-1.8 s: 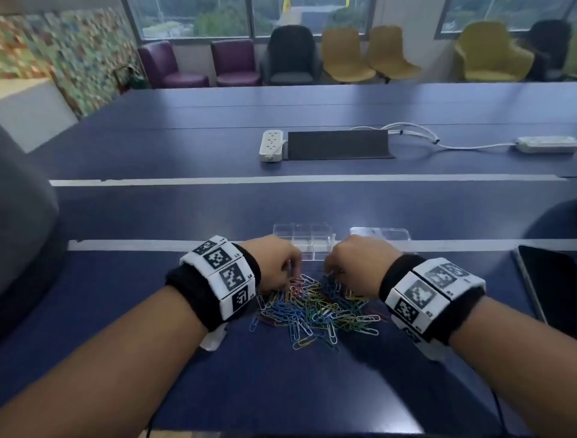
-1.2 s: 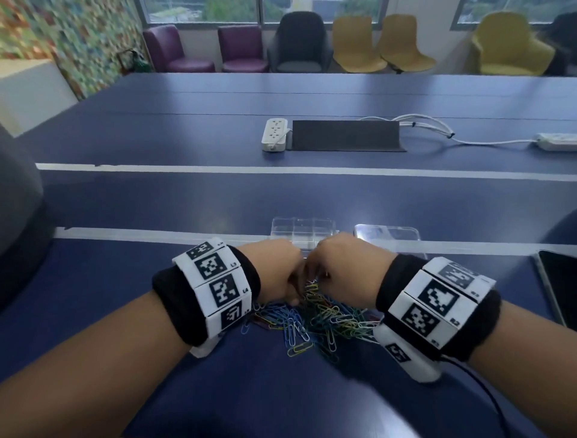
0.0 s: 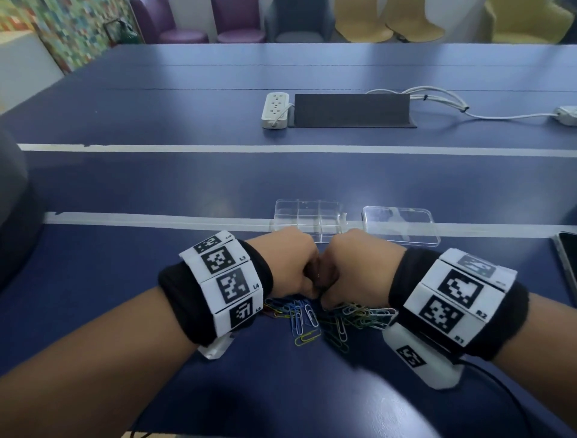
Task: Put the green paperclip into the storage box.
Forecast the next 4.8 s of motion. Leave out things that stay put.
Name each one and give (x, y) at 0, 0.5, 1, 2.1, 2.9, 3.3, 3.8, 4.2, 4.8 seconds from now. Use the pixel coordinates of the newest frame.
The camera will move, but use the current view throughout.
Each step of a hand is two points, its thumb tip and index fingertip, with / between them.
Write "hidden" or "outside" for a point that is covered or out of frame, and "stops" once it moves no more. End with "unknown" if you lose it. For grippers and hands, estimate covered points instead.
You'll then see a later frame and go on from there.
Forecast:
bunch of green paperclips: hidden (333, 262) (292, 222) (285, 229) stops
left hand: (318, 294)/(322, 285) (306, 262)/(311, 259) (271, 209)/(295, 190) (266, 244)/(263, 244) (275, 270)/(273, 261) (274, 270)/(272, 269) (274, 264)/(277, 264) (268, 280)/(278, 283) (276, 268)/(278, 269)
right hand: (317, 298)/(320, 285) (330, 258)/(326, 260) (298, 206)/(292, 204) (294, 204)/(278, 215) (302, 242)/(283, 244) (332, 262)/(320, 271) (340, 269)/(317, 278) (325, 281)/(329, 285) (309, 261)/(281, 268)

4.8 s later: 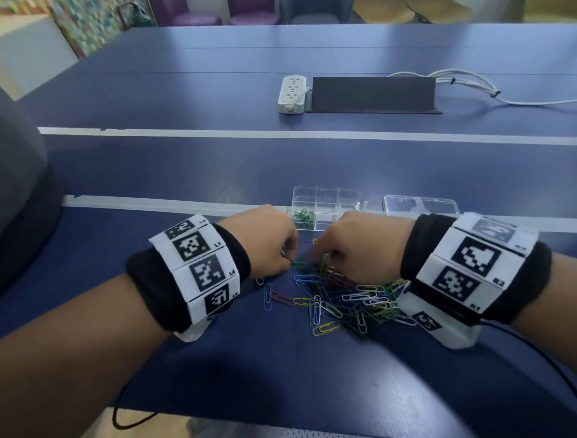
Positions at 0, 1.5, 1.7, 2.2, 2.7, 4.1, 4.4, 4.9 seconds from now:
green paperclip: hidden hidden hidden (235, 268) hidden (302, 212) hidden hidden
left hand: (293, 256)/(295, 257) (265, 259)/(273, 249) (271, 260)/(275, 253) (235, 254)/(231, 250) (237, 253)/(228, 255) (299, 192)/(308, 185) (298, 187)/(310, 188) (279, 246)/(284, 243)
right hand: (329, 251)/(298, 257) (322, 268)/(324, 266) (329, 264)/(335, 268) (324, 265)/(325, 267) (329, 256)/(324, 253) (296, 184)/(302, 187) (289, 192)/(292, 185) (298, 225)/(289, 232)

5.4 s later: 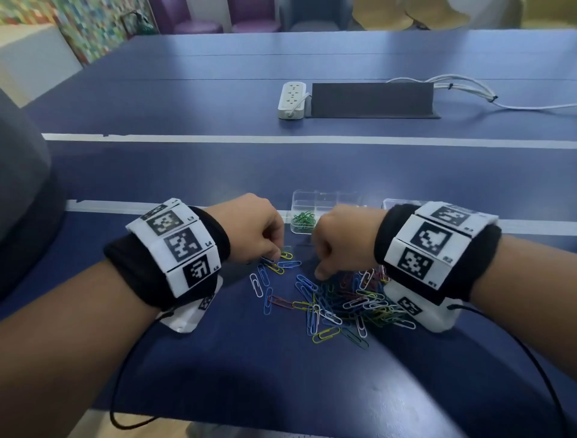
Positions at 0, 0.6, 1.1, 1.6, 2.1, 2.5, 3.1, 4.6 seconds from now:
left hand: (282, 252)/(279, 253) (326, 262)/(315, 264) (340, 272)/(329, 273) (346, 276)/(330, 270) (342, 280)/(330, 277) (364, 257)/(364, 268) (381, 283)/(385, 283) (290, 195)/(305, 171)
right hand: (308, 275)/(326, 259) (339, 255)/(331, 253) (398, 292)/(377, 307) (382, 297)/(375, 304) (396, 273)/(382, 279) (418, 272)/(394, 291) (425, 299)/(419, 301) (309, 186)/(306, 183)

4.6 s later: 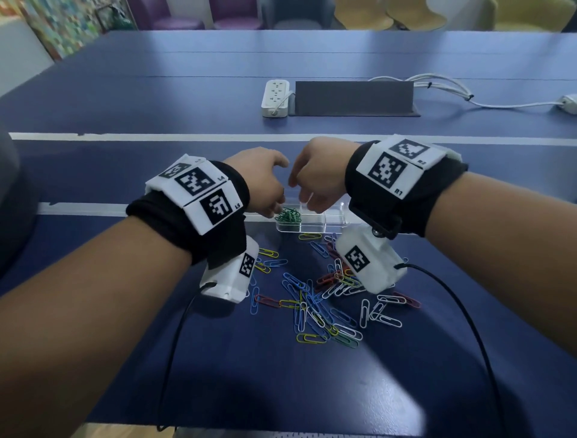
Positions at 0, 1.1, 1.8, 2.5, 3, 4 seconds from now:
left hand: (275, 193)/(289, 169) (263, 183)/(282, 170) (323, 254)/(317, 255) (349, 254)/(359, 263) (353, 266)/(359, 273) (344, 295)/(343, 288)
right hand: (294, 183)/(291, 181) (311, 195)/(276, 209) (367, 258)/(360, 269) (415, 247)/(392, 250) (402, 263)/(381, 260) (358, 262)/(348, 267)

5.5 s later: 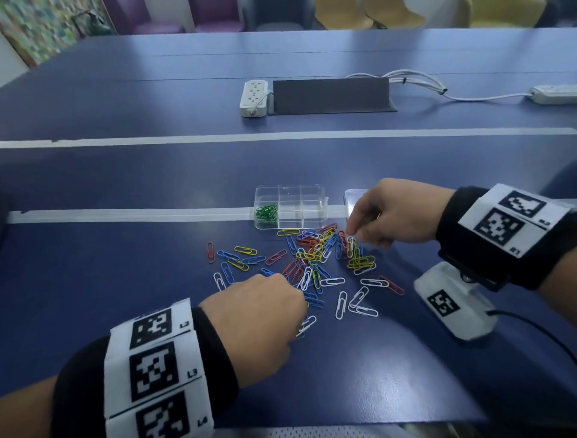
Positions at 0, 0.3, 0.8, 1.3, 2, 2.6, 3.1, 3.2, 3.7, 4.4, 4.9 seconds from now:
green paperclip: hidden (291, 334) (267, 204) hidden hidden hidden hidden hidden hidden hidden hidden
left hand: (280, 327)/(278, 329) (275, 316)/(289, 315) (258, 201)/(261, 205) (250, 199)/(257, 202) (230, 256)/(233, 251) (227, 246)/(240, 243) (259, 301)/(255, 283) (257, 300)/(255, 285) (253, 279)/(249, 262) (230, 255)/(245, 256) (242, 268)/(225, 284)
right hand: (357, 234)/(348, 238) (368, 221)/(350, 224) (271, 194)/(266, 185) (262, 180)/(260, 185) (242, 248)/(240, 249) (263, 240)/(252, 243) (268, 275)/(270, 265) (268, 259)/(263, 262) (271, 240)/(259, 246) (267, 246)/(260, 255) (260, 288)/(274, 281)

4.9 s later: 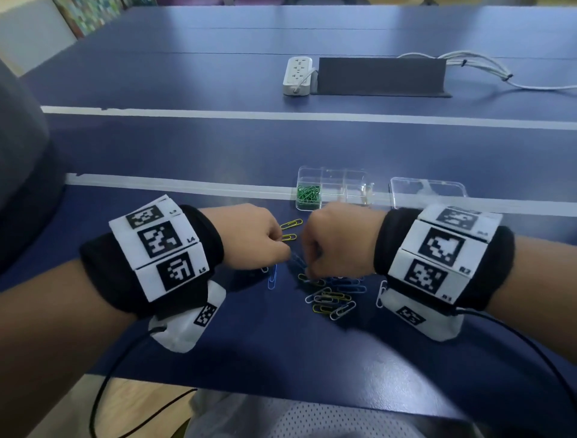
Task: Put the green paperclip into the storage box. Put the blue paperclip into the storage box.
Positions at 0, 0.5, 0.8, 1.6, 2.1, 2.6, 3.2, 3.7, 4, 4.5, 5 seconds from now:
blue paperclip: (272, 276) (268, 256) hidden hidden (332, 199) hidden hidden hidden hidden hidden hidden
bunch of blue paperclips: hidden hidden hidden hidden hidden hidden hidden hidden hidden (416, 209) (442, 202)
left hand: (284, 247)/(268, 261) (266, 264)/(276, 262) (253, 249)/(272, 250) (330, 183)/(334, 154) (330, 160)/(341, 152) (327, 225)/(341, 219) (339, 226)/(344, 224) (338, 226)/(340, 223) (333, 229)/(329, 235) (331, 231)/(343, 226) (351, 213)/(345, 221)
right hand: (301, 268)/(313, 263) (323, 226)/(315, 232) (306, 239)/(300, 227) (338, 178)/(332, 170) (354, 175)/(342, 182) (343, 216)/(341, 216) (390, 206)/(375, 213) (369, 238)/(373, 221) (374, 241)/(373, 235) (409, 238)/(415, 227) (456, 206)/(453, 196)

